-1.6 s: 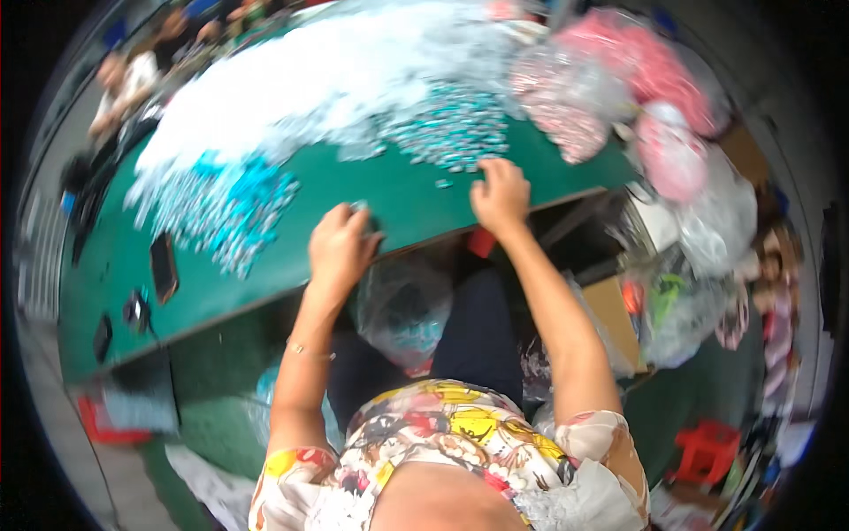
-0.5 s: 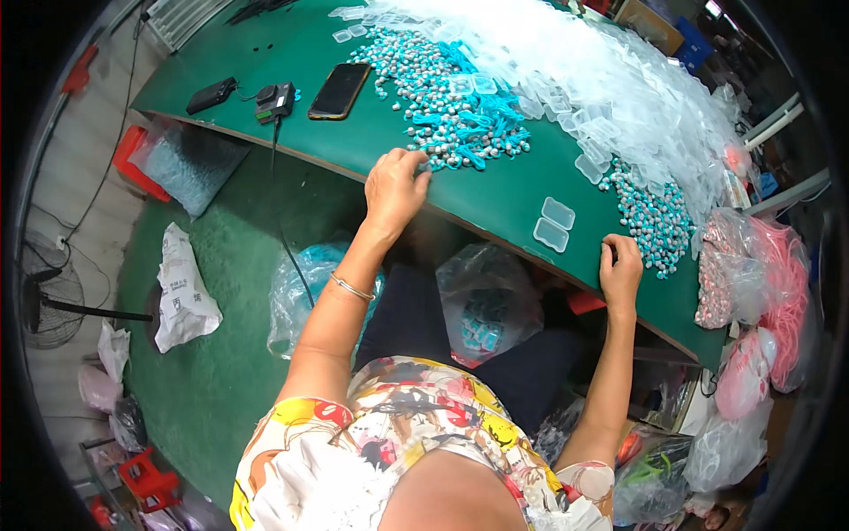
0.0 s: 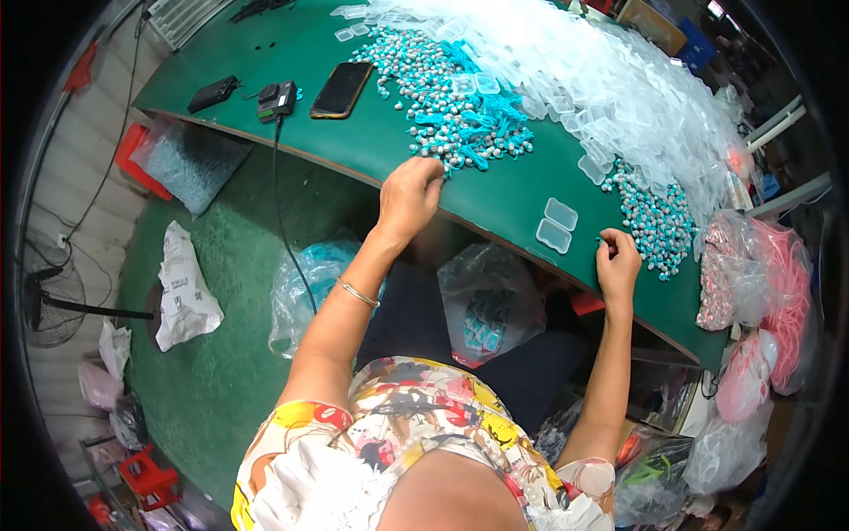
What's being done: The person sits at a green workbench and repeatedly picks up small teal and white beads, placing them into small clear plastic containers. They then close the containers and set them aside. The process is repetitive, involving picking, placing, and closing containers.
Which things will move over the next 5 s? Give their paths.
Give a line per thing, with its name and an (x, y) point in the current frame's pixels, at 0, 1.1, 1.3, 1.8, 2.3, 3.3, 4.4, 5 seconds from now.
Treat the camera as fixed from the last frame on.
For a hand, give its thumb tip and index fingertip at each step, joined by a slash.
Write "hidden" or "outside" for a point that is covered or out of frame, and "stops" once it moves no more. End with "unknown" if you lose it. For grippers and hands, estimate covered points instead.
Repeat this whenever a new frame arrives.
clear hinged plastic container: (557, 226) (556, 223) (556, 222) (543, 221) (533, 226) (533, 218) (540, 228) (537, 319)
coiled teal cord: hidden hidden hidden hidden (497, 147) (528, 227) (539, 229) (537, 319)
left hand: (438, 180)/(438, 174) (544, 236)/(551, 228) (542, 244)/(549, 231) (529, 245)/(535, 212) (528, 243)/(525, 211) (525, 243)/(525, 212) (533, 230)/(523, 220) (532, 323)/(527, 309)
right hand: (605, 243)/(604, 233) (559, 243)/(562, 238) (559, 242)/(560, 237) (550, 194)/(548, 184) (490, 160)/(491, 148) (543, 228)/(539, 220) (538, 236)/(540, 220) (598, 159)/(602, 145)

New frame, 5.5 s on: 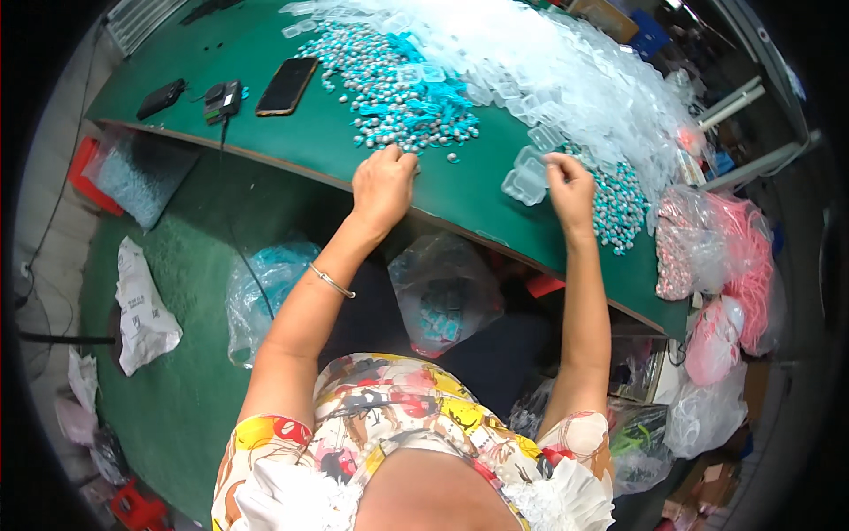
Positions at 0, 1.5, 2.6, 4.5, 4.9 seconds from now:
clear hinged plastic container: (524, 186) (494, 206) (473, 198) stops
coiled teal cord: hidden hidden (446, 118) (472, 207) (476, 208)
left hand: (411, 169)/(411, 164) (480, 212)/(483, 204) (466, 225)/(467, 195) stops
right hand: (550, 163)/(545, 155) (503, 223)/(506, 214) (448, 119)/(457, 123) (490, 206)/(487, 198) (488, 186)/(488, 177)

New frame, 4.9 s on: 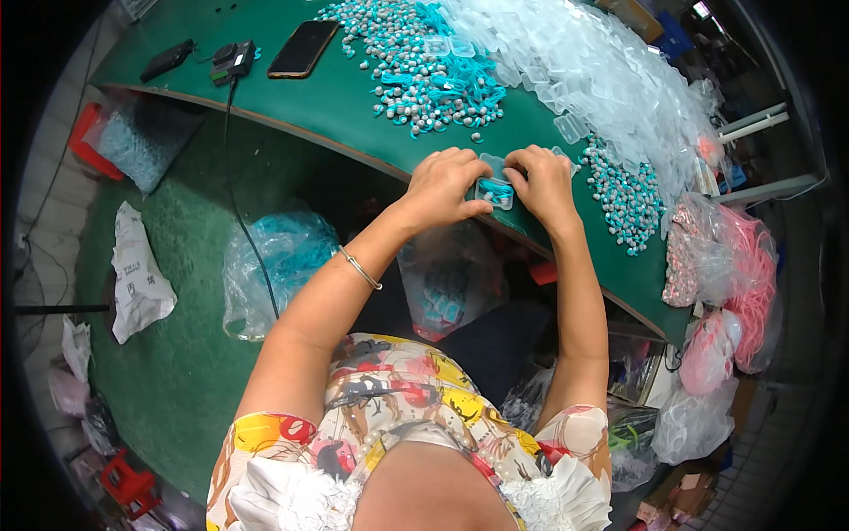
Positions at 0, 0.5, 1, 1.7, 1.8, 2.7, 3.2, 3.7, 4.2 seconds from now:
clear hinged plastic container: (564, 162) (564, 162) (564, 162) (540, 173) (540, 178) (527, 182) (526, 181) (509, 183) (504, 182)
left hand: (485, 208)/(486, 177) (485, 208)/(486, 176) (490, 197)/(490, 176) (491, 286)/(486, 275) (493, 235)/(494, 224) (499, 171)/(502, 161) (513, 193)/(516, 175) (497, 208)/(504, 176) (497, 209)/(499, 176)
right hand: (508, 170)/(509, 160) (509, 168)/(511, 155) (503, 208)/(510, 187) (532, 199)/(534, 186) (529, 204)/(531, 192) (551, 192)/(556, 188) (529, 203)/(527, 199) (531, 140)/(527, 129) (502, 107)/(494, 96)

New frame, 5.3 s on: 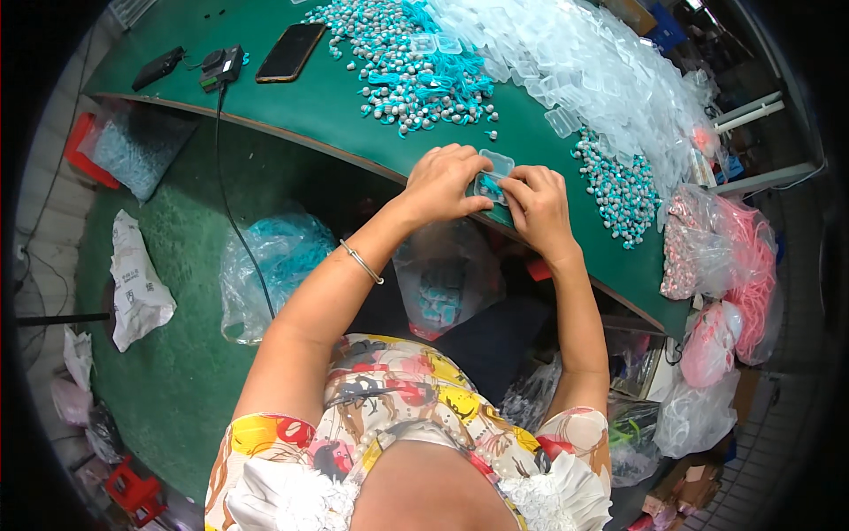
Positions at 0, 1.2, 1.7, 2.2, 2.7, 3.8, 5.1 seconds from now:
clear hinged plastic container: (494, 177) (514, 231) hidden hidden hidden hidden hidden
clear hinged plastic container: (562, 121) (562, 120) (543, 124) (520, 163) (510, 174) stops
bunch of clear plastic containers: hidden hidden hidden (619, 61) (587, 47) (538, 106) (549, 126)
coiled teal cord: (491, 185) (517, 232) hidden hidden hidden hidden hidden
left hand: (486, 203)/(487, 169) (509, 234)/(491, 224) (501, 190)/(502, 181) (491, 142)/(487, 137) (493, 153)/(487, 148) (496, 148)/(490, 141) (483, 175)/(482, 167)
right hand: (509, 189)/(504, 181) (547, 132)/(554, 125) (541, 130)/(553, 126) (513, 183)/(513, 162) (567, 40)/(593, 25) (548, 87)/(547, 57) (591, 194)/(596, 188)

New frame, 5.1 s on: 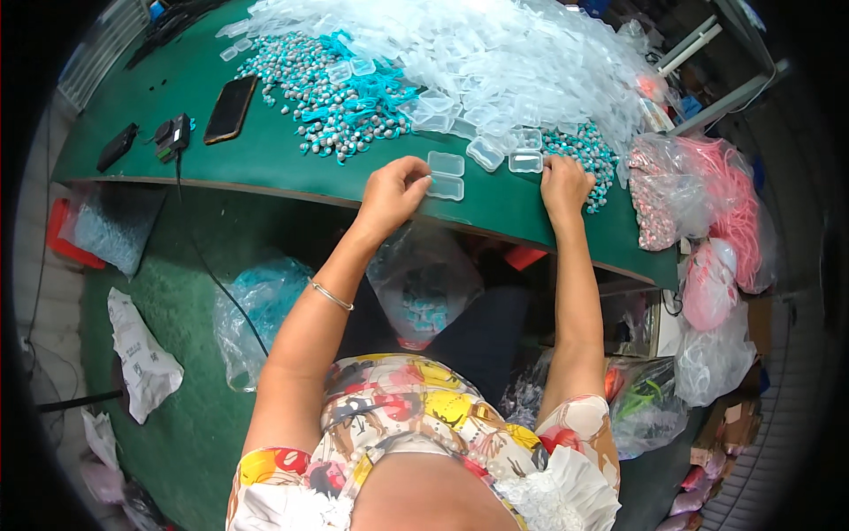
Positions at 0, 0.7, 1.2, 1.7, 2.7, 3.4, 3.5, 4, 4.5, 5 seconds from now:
coiled teal cord: hidden hidden hidden hidden hidden hidden hidden (368, 106) (439, 168) (435, 185)
left hand: (428, 180)/(425, 173) (429, 183)/(427, 175) (432, 186)/(429, 179) (433, 188)/(431, 179) (443, 185)/(439, 177) (437, 204)/(431, 175) stops
right hand: (544, 170)/(547, 163) (550, 174)/(554, 162) (530, 182)/(537, 169) (503, 200)/(497, 193) (474, 186)/(467, 173) (454, 176)/(443, 166) (443, 157)/(435, 148) (378, 113)/(368, 104) (453, 173)/(450, 161) (451, 170)/(446, 159)

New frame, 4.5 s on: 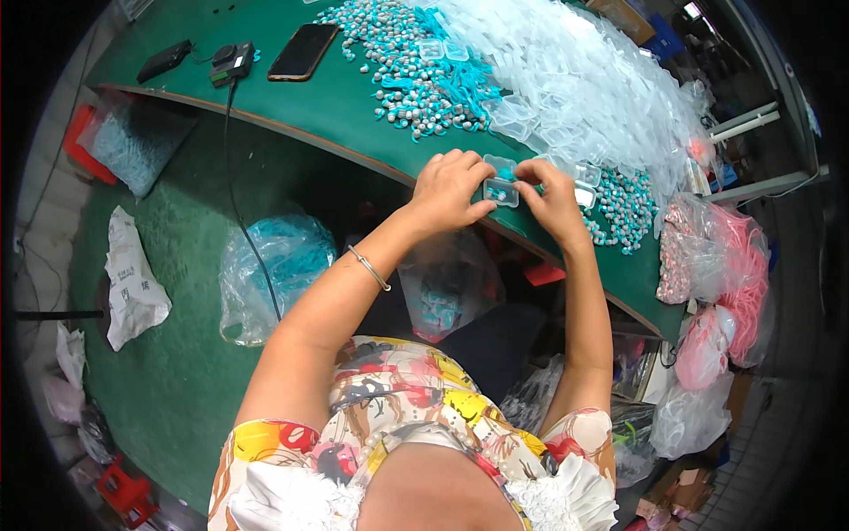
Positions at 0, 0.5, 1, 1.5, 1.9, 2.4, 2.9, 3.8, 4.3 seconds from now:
clear hinged plastic container: (500, 182) (501, 182) (501, 191) (496, 194) (508, 252) hidden hidden hidden hidden
clear hinged plastic container: hidden hidden hidden (513, 122) (507, 120) (504, 163) (489, 185) stops
coiled teal cord: (505, 174) (497, 188) (497, 191) (496, 195) (510, 254) hidden hidden hidden hidden
teal and white bead: hidden hidden hidden hidden hidden hidden (550, 205) (490, 200) (493, 200)
left hand: (488, 205)/(489, 177) (489, 206)/(489, 178) (490, 205)/(497, 168) (489, 194)/(483, 186) (500, 252)/(493, 240) (420, 135)/(417, 126) (437, 158)/(432, 151) (484, 201)/(483, 191) (481, 206)/(486, 174)
right hand: (517, 183)/(518, 170) (515, 178)/(514, 167) (515, 189)/(520, 174) (495, 202)/(499, 189) (500, 133)/(508, 125) (515, 183)/(520, 178) (557, 208)/(560, 200) (497, 202)/(493, 194) (498, 132)/(498, 124)

